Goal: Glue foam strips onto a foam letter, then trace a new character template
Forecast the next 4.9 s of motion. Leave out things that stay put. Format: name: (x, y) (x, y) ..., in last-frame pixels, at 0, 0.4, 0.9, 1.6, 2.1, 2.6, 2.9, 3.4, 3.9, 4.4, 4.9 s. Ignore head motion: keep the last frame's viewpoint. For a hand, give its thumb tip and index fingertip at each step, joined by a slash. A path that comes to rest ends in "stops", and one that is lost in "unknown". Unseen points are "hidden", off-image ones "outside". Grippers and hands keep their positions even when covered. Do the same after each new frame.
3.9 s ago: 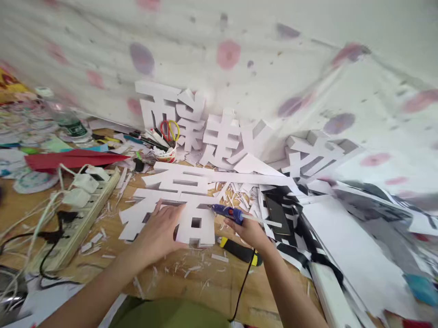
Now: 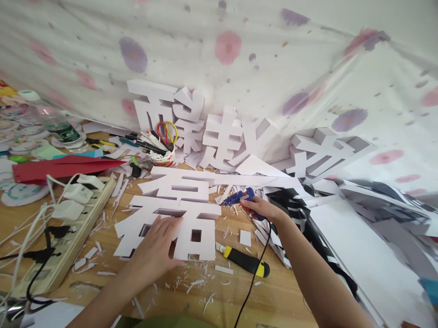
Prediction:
blue hot glue gun: (240, 197) (241, 196) (236, 196) (212, 191) (248, 195) (261, 213) (252, 211) (251, 216) stops
right hand: (239, 201)/(246, 209) (238, 201)/(246, 208) (232, 203)/(238, 208) (207, 200)/(213, 202) (241, 199)/(243, 208) (253, 216)/(252, 223) (245, 215)/(245, 221) (247, 223)/(255, 222) (216, 214)/(210, 200) (214, 214)/(208, 205) (216, 215)/(209, 204)

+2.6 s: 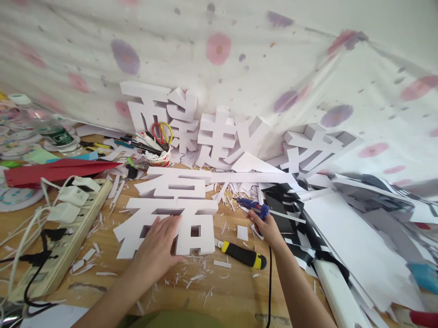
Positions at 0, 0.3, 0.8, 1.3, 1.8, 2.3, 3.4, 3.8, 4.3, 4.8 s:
blue hot glue gun: (256, 208) (248, 206) (247, 211) stops
left hand: (180, 253)/(183, 217) (180, 252)/(183, 217) (180, 252)/(184, 220) (180, 253)/(184, 223) (182, 254)/(184, 223) (181, 254)/(184, 223) (203, 186)/(198, 173) unknown
right hand: (249, 210)/(248, 218) (241, 210)/(242, 216) (243, 218)/(251, 217) (213, 211)/(207, 197) (211, 211)/(205, 202) (214, 212)/(206, 201) (214, 212)/(205, 201) (213, 212)/(205, 202) (218, 190)/(213, 182) (211, 191)/(208, 191)

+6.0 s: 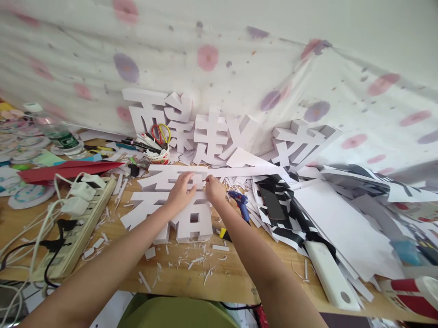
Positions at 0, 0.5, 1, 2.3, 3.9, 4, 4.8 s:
blue hot glue gun: (240, 200) (240, 200) (241, 200) (245, 220) hidden (245, 211) (241, 228)
left hand: (194, 184)/(194, 173) (190, 239)/(190, 202) (199, 227)/(196, 200) (199, 224)/(194, 198) (198, 225)/(193, 198) stops
right hand: (210, 182)/(206, 181) (231, 222)/(229, 221) (236, 209)/(245, 204) (244, 228)/(244, 231) unknown

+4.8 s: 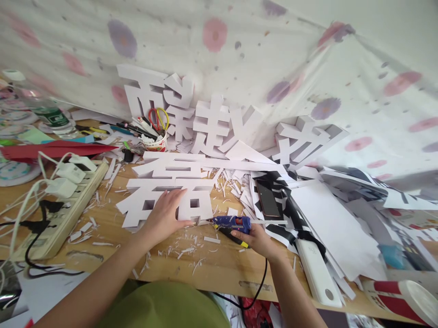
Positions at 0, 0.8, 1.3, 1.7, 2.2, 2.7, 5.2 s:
blue hot glue gun: (234, 222) (223, 232) (216, 237) (217, 238) (214, 237) (208, 237) (162, 203)
left hand: (189, 219)/(187, 190) (187, 218)/(189, 186) (188, 217)/(191, 184) (187, 218)/(191, 184) (182, 219)/(191, 184) (178, 219)/(191, 186) (165, 199)/(173, 172)
right hand: (232, 233)/(228, 229) (221, 238)/(222, 231) (220, 239)/(216, 232) (221, 239)/(218, 235) (219, 239)/(217, 235) (214, 239)/(210, 233) (174, 215)/(179, 205)

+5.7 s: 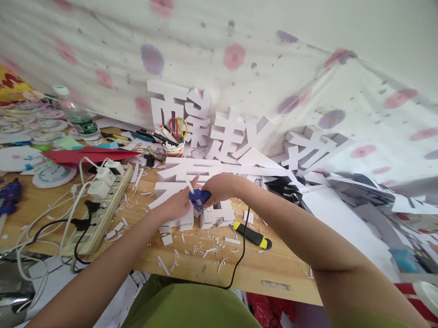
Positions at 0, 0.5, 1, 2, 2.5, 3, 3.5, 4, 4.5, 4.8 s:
blue hot glue gun: (199, 199) (234, 201) (258, 202) stops
left hand: (190, 201)/(199, 177) (191, 205)/(204, 180) (190, 207)/(206, 184) (205, 225)/(211, 197) (206, 225)/(210, 210) (207, 224)/(210, 210) (207, 224)/(211, 210) (218, 182)/(219, 173) stops

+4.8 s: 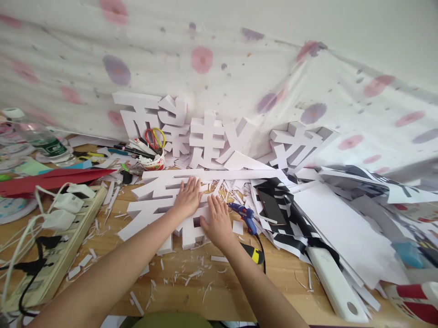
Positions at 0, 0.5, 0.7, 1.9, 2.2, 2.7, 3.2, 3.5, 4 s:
left hand: (202, 192)/(199, 181) (201, 192)/(199, 181) (201, 192)/(199, 180) (211, 212)/(210, 216) (208, 211)/(209, 218) (200, 211)/(203, 216) (162, 185)/(160, 188) (140, 194)/(134, 189) (148, 195)/(148, 191)

